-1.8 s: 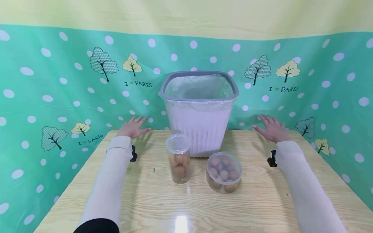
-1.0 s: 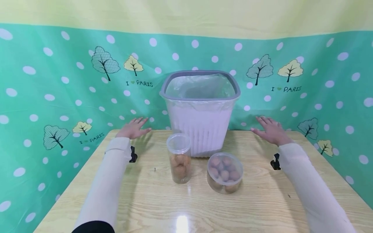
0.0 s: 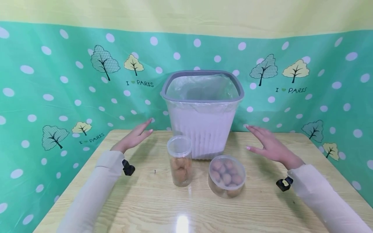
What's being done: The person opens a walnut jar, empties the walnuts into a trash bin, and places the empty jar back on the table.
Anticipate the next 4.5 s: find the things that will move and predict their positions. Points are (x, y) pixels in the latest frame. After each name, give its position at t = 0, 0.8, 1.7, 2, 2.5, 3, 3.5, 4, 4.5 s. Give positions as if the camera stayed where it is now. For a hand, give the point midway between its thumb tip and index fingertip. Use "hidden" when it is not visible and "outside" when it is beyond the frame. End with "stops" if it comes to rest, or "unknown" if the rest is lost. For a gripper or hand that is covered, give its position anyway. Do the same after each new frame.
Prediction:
clear plastic jar lid: (180, 146) (180, 146) (180, 146) (180, 146) (180, 146) (179, 147) (180, 147) (181, 148) (192, 147)
left hand: (148, 124) (153, 142) (165, 161) (168, 163) (174, 166) (178, 165) (182, 169) (183, 170) (185, 169)
right hand: (246, 137) (235, 147) (209, 161) (201, 159) (187, 149) (179, 145) (176, 144) (177, 145) (189, 145)

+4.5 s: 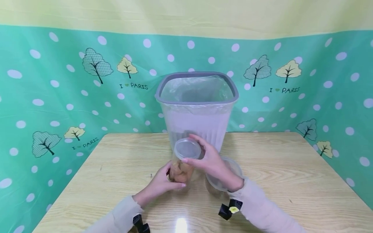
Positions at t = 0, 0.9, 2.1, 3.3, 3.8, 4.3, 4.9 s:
tall clear plastic walnut jar: (183, 165) (187, 162) (192, 154) stops
clear plastic jar lid: (188, 150) (204, 148) (212, 145) (213, 144) (213, 145) (215, 147) (215, 147)
left hand: (182, 172) (179, 169) (181, 159) (181, 158) (181, 158) (185, 164) (183, 162)
right hand: (184, 147) (203, 147) (212, 145) stops

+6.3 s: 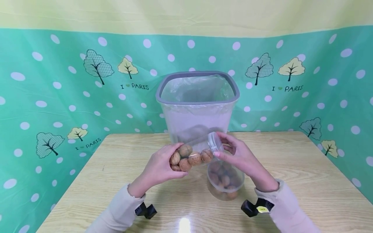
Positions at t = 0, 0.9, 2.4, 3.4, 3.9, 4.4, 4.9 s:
tall clear plastic walnut jar: (194, 153) (194, 156) (193, 159) (193, 159) (192, 161) stops
clear plastic jar lid: (216, 146) (218, 149) (217, 154) (217, 154) (217, 156) (216, 158) (218, 159)
left hand: (184, 160) (185, 164) (184, 166) (183, 165) (183, 167) stops
right hand: (214, 143) (216, 148) (216, 155) (216, 154) (216, 156) (215, 158) (217, 160)

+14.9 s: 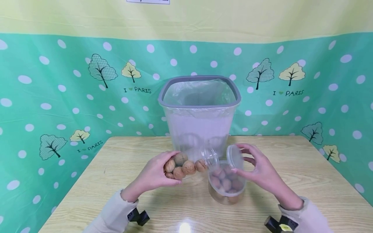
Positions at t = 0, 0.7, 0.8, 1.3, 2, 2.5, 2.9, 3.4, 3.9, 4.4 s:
tall clear plastic walnut jar: (191, 162) (189, 161) (189, 161) (188, 159) (185, 154) (176, 145) (172, 140) (168, 125) (160, 107) (154, 98)
clear plastic jar lid: (235, 159) (249, 154) (250, 154) (254, 160) (253, 166) stops
left hand: (179, 168) (177, 167) (177, 167) (177, 165) (172, 161) (164, 154) (159, 149) (157, 135) (149, 118) (142, 107)
right hand: (234, 158) (251, 154) (252, 154) (254, 159) (252, 165) (252, 166) (253, 156) (253, 130) (245, 107) (239, 92)

